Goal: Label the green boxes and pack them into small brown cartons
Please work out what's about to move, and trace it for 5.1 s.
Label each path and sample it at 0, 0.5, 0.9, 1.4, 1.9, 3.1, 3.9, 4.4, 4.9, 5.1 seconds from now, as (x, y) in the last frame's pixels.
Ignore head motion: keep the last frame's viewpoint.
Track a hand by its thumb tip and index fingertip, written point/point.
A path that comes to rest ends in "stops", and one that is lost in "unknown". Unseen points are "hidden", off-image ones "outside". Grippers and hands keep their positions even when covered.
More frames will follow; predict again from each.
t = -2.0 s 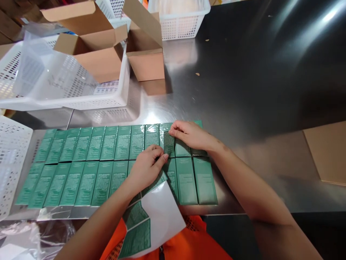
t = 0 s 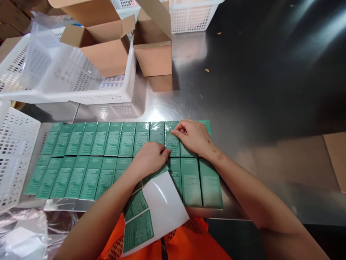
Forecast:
white backing sheet with green labels: (153, 207) (148, 210) (150, 198) (152, 218) (149, 230) outside outside outside (154, 210) (160, 190)
green label sticker: hidden hidden hidden (147, 195) hidden (199, 203) (193, 193) (194, 195) hidden hidden
left hand: (169, 150)/(165, 162) (168, 152)/(160, 162) (146, 131)/(143, 151) (158, 161)/(156, 147) (160, 176)/(159, 155) (189, 201)/(181, 213) (186, 197)/(179, 210) (186, 198)/(176, 213) (147, 128)/(145, 133) (140, 113)/(141, 116)
right hand: (173, 130)/(176, 133) (172, 133)/(178, 107) (164, 176)/(164, 143) (161, 183)/(161, 173) (158, 221)/(154, 223) (196, 178)/(198, 179) (190, 171)/(194, 175) (190, 174)/(199, 149) (181, 195)/(197, 158) (159, 215)/(195, 165)

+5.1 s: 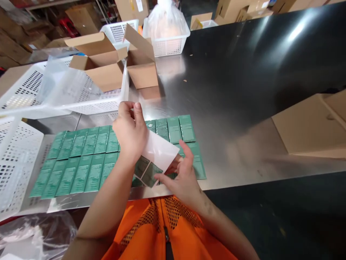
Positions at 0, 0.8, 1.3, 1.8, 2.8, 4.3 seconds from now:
white backing sheet with green labels: (154, 158) (171, 146) (165, 149) (160, 154) (122, 169) (146, 177)
green label sticker: hidden (183, 161) (180, 163) (175, 166) (197, 202) (176, 133)
green label sticker: hidden (166, 156) (163, 161) (158, 165) hidden hidden
green label sticker: hidden (152, 152) (146, 160) (141, 163) hidden hidden
left hand: (137, 105)/(137, 109) (153, 147)/(153, 130) (152, 156)/(145, 128) (147, 159)/(143, 140) (126, 134)/(125, 135) (174, 139)/(171, 147)
right hand: (155, 179)/(179, 142) (190, 156)/(183, 149) (187, 156)/(181, 146) (179, 160)/(179, 146) (216, 190)/(208, 198) (174, 126)/(175, 125)

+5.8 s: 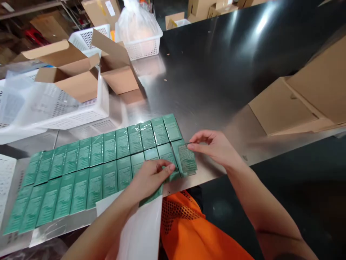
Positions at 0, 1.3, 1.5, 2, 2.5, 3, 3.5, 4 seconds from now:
white backing sheet with green labels: (135, 227) (160, 223) (160, 223) (154, 224) (154, 183) (144, 170) (150, 178) (155, 177)
green label sticker: hidden hidden hidden hidden hidden (167, 183) (173, 125) (173, 129)
left hand: (174, 162)/(174, 171) (181, 171)/(178, 181) (182, 171)/(178, 181) (178, 163)/(174, 178) (157, 134)/(154, 153) (144, 132)/(141, 133) (172, 134)/(170, 142) (172, 138)/(172, 146)
right hand: (187, 146)/(190, 143) (184, 151)/(189, 128) (184, 151)/(187, 130) (178, 154)/(189, 127) (168, 155)/(164, 153) (187, 184)/(177, 186) (171, 113)/(172, 115) (170, 121)/(171, 122)

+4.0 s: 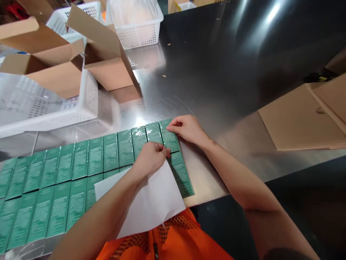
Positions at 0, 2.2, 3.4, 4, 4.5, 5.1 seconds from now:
pair of green boxes: outside outside (36, 191) (45, 187) outside outside
pair of green boxes: (13, 198) (13, 198) (98, 169) (94, 170) (94, 170) (83, 176)
pair of green boxes: (30, 192) (30, 192) (109, 166) (101, 169) stops
pair of green boxes: (47, 186) (47, 186) (117, 165) (101, 173) stops
pair of green boxes: (63, 182) (63, 182) (137, 160) stops
pair of green boxes: (79, 178) (79, 178) (148, 159) hidden hidden hidden
pair of green boxes: (96, 174) (96, 174) (164, 155) hidden hidden hidden
block of green boxes: (143, 161) (143, 161) (213, 142) (214, 138) stops
left hand: (168, 149)/(168, 159) outside (60, 174)/(67, 160) (67, 221)/(75, 198) (43, 232)/(41, 216) (75, 228)/(63, 214)
right hand: (167, 128)/(168, 129) (166, 142)/(176, 120) (222, 133)/(225, 111) (68, 157)/(57, 143) (69, 165)/(60, 155) (91, 153)/(90, 142)

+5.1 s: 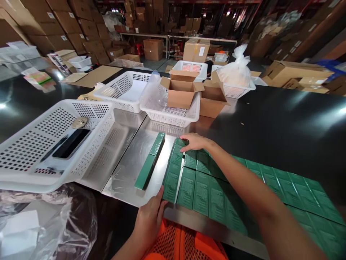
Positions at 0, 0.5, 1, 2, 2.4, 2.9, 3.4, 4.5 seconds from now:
pair of green boxes: (175, 165) (154, 155) (155, 156) (158, 157) stops
pair of green boxes: (190, 168) (190, 168) (190, 168) (185, 169) (163, 159) (168, 160) (176, 162) (176, 162)
pair of green boxes: (203, 173) (203, 173) (203, 173) (203, 173) (203, 173) (203, 173) (199, 172) (168, 163)
left hand: (162, 201)/(164, 184) (150, 198)/(156, 184) (152, 183)/(131, 168) (177, 207)/(185, 199) (161, 202)/(163, 192) (183, 161)/(191, 153) (204, 151)/(202, 146) (184, 146)/(181, 142)
right hand: (180, 152)/(179, 143) (167, 151)/(166, 134) (163, 154)/(147, 150) (185, 154)/(181, 142) (171, 152)/(169, 136) (193, 200)/(187, 169) (189, 205)/(189, 202) (158, 212)/(165, 189)

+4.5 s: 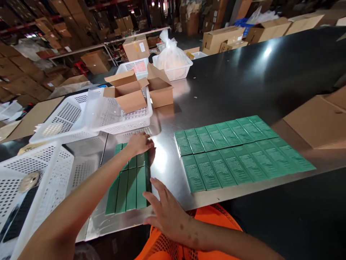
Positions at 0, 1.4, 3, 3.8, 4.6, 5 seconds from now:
pair of green boxes: (115, 175) (115, 175) (108, 172) (130, 160) stops
pair of green boxes: (123, 171) (123, 171) (118, 171) (136, 162) stops
pair of green boxes: (132, 169) (132, 169) (126, 168) (144, 162) stops
pair of green boxes: (141, 168) (140, 167) (136, 167) (152, 160) stops
pair of green boxes: (187, 155) (147, 165) (146, 164) (160, 158) stops
pair of green boxes: (200, 153) (200, 153) (154, 161) (168, 155) stops
pair of green boxes: (212, 151) (212, 151) (212, 151) (212, 151) (207, 153) (176, 154)
left hand: (152, 143)/(150, 140) (162, 136)/(160, 131) (90, 168)/(108, 154) unknown
right hand: (148, 219)/(144, 194) (175, 202)/(163, 188) (152, 151)/(155, 141) (175, 158)/(177, 140) (220, 184)/(211, 180) (193, 190)/(184, 179)

